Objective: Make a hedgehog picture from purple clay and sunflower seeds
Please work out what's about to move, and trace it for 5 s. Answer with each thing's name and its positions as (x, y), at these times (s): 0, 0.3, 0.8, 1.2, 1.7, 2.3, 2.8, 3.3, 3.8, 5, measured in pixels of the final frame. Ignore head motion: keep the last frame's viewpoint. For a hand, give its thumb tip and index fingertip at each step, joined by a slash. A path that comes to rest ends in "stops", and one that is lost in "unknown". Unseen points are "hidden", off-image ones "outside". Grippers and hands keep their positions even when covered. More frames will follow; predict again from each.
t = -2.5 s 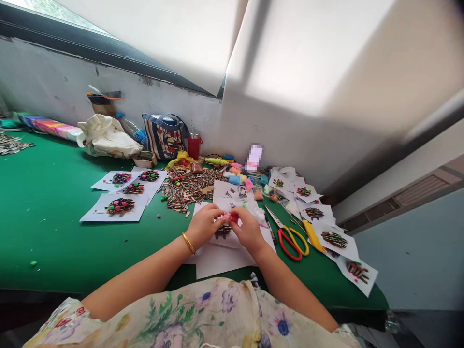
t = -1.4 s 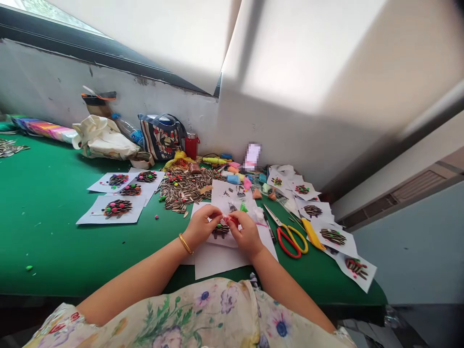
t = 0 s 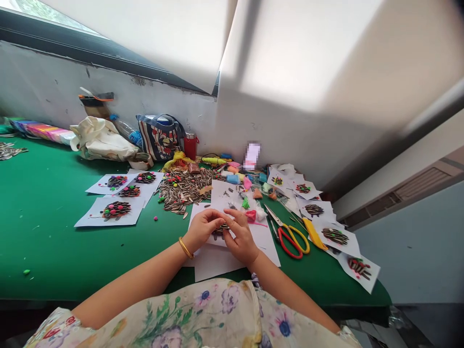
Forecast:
small bit of red clay: (218, 217) (218, 221) (221, 220) (223, 219) (222, 221) (220, 222) (221, 221) (222, 220) (223, 219) (226, 223)
left hand: (226, 219)/(224, 220) (221, 212)/(221, 225) (227, 223)/(222, 223) (225, 220)/(227, 218) (222, 218)/(225, 222) (224, 221)/(225, 221) (225, 222)/(226, 222) (225, 222)/(226, 224) (224, 221)/(225, 214) (225, 223)/(228, 212)
right hand: (227, 230)/(220, 214) (231, 226)/(227, 212) (231, 227)/(226, 214) (232, 227)/(226, 214) (232, 226)/(226, 214) (232, 226)/(227, 214) (232, 226)/(227, 213) (233, 226)/(227, 213) (233, 226)/(228, 213) (228, 226)/(225, 223)

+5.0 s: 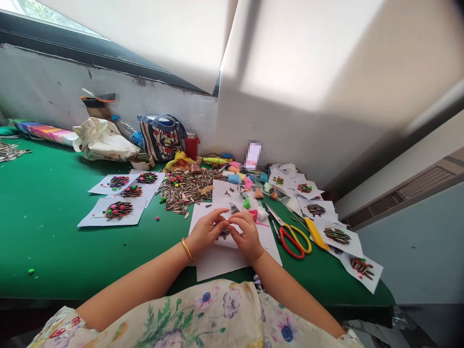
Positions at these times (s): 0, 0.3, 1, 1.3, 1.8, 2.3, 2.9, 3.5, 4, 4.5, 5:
small bag of orange clay: (259, 194) (259, 194) (259, 194) (259, 194) (259, 194) (259, 194) (259, 194) (257, 191) (227, 216) stops
left hand: (227, 223)/(229, 211) (215, 211)/(218, 211) (210, 219)/(217, 221) (211, 220)/(217, 223) (211, 220)/(216, 223) (210, 220)/(216, 223) (209, 219)/(215, 222) (207, 214)/(214, 214) (221, 216)/(223, 215) (225, 220)/(223, 220) (223, 219)/(224, 217)
right hand: (229, 225)/(227, 223) (234, 220)/(233, 218) (225, 219)/(223, 221) (224, 220)/(222, 221) (227, 220)/(223, 219) (227, 223)/(222, 222) (245, 207)/(242, 208) (257, 187)/(261, 193) (230, 219)/(226, 217) stops

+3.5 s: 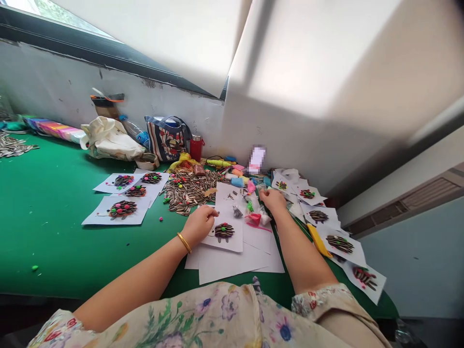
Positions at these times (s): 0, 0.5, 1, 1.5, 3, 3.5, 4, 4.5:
small bag of orange clay: (261, 195) (231, 220) (232, 225) (231, 223) (240, 199) stops
small bit of orange clay: hidden hidden hidden hidden (218, 209) (232, 220) (232, 224) (230, 225)
left hand: (211, 217)/(218, 217) (225, 219)/(227, 218) (229, 223)/(227, 223) (227, 222)/(228, 220) (220, 210)/(219, 213) (228, 220)/(232, 219) (230, 226)/(234, 223) (229, 224)/(227, 229)
right hand: (261, 191)/(264, 197) (234, 223)/(230, 220) (236, 225)/(231, 222) (235, 226)/(232, 220) (269, 195)/(267, 196) (239, 224)/(236, 223) (235, 225)/(233, 226) (231, 227)/(228, 225)

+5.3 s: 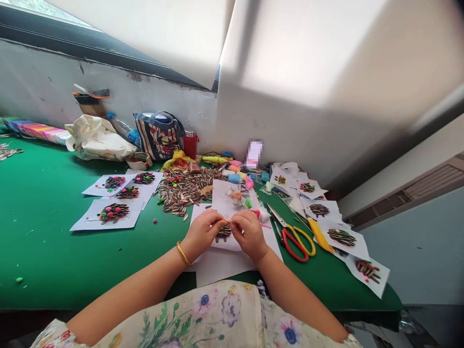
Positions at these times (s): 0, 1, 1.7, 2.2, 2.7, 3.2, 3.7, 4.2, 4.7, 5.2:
small bit of orange clay: (228, 221) (239, 217) hidden hidden hidden hidden hidden hidden hidden hidden
left hand: (225, 221)/(224, 225) (217, 212)/(220, 208) (225, 219)/(223, 213) (230, 227)/(228, 225) (225, 223)/(222, 230) (227, 227)/(225, 228) stops
right hand: (232, 224)/(229, 224) (238, 216)/(237, 216) (237, 221)/(234, 212) (230, 227)/(227, 226) (234, 227)/(224, 219) stops

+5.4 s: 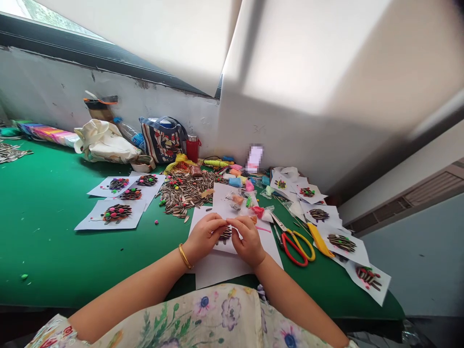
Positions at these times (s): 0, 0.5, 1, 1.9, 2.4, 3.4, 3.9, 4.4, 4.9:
left hand: (226, 227)/(231, 226) (225, 226)/(228, 227) (226, 227)/(227, 229) (225, 226)/(228, 226) (225, 226)/(228, 225) (210, 218)/(213, 220) stops
right hand: (234, 231)/(227, 219) (235, 229)/(227, 219) (234, 230)/(227, 219) (235, 230)/(227, 219) (231, 230)/(227, 219) (233, 229)/(230, 229) stops

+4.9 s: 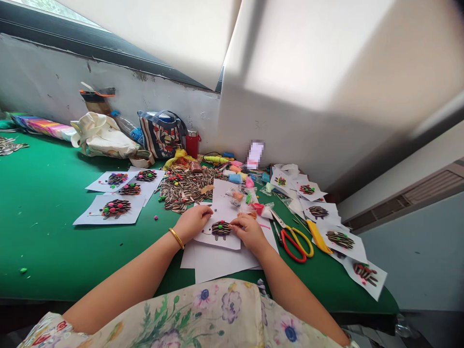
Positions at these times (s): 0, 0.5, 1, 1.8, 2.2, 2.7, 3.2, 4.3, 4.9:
thin pink sculpting tool: (265, 226) hidden hidden (252, 223) (236, 237) (234, 240) (231, 238) stops
left hand: (210, 215)/(213, 216) (208, 215)/(213, 214) (205, 221)/(206, 224) (208, 227)/(202, 233) (211, 229)/(203, 234) stops
right hand: (231, 226)/(230, 226) (244, 222)/(239, 219) (244, 222)/(238, 218) (261, 225)/(259, 227) (244, 238)/(237, 236) (241, 241)/(233, 239) (238, 243)/(231, 237) stops

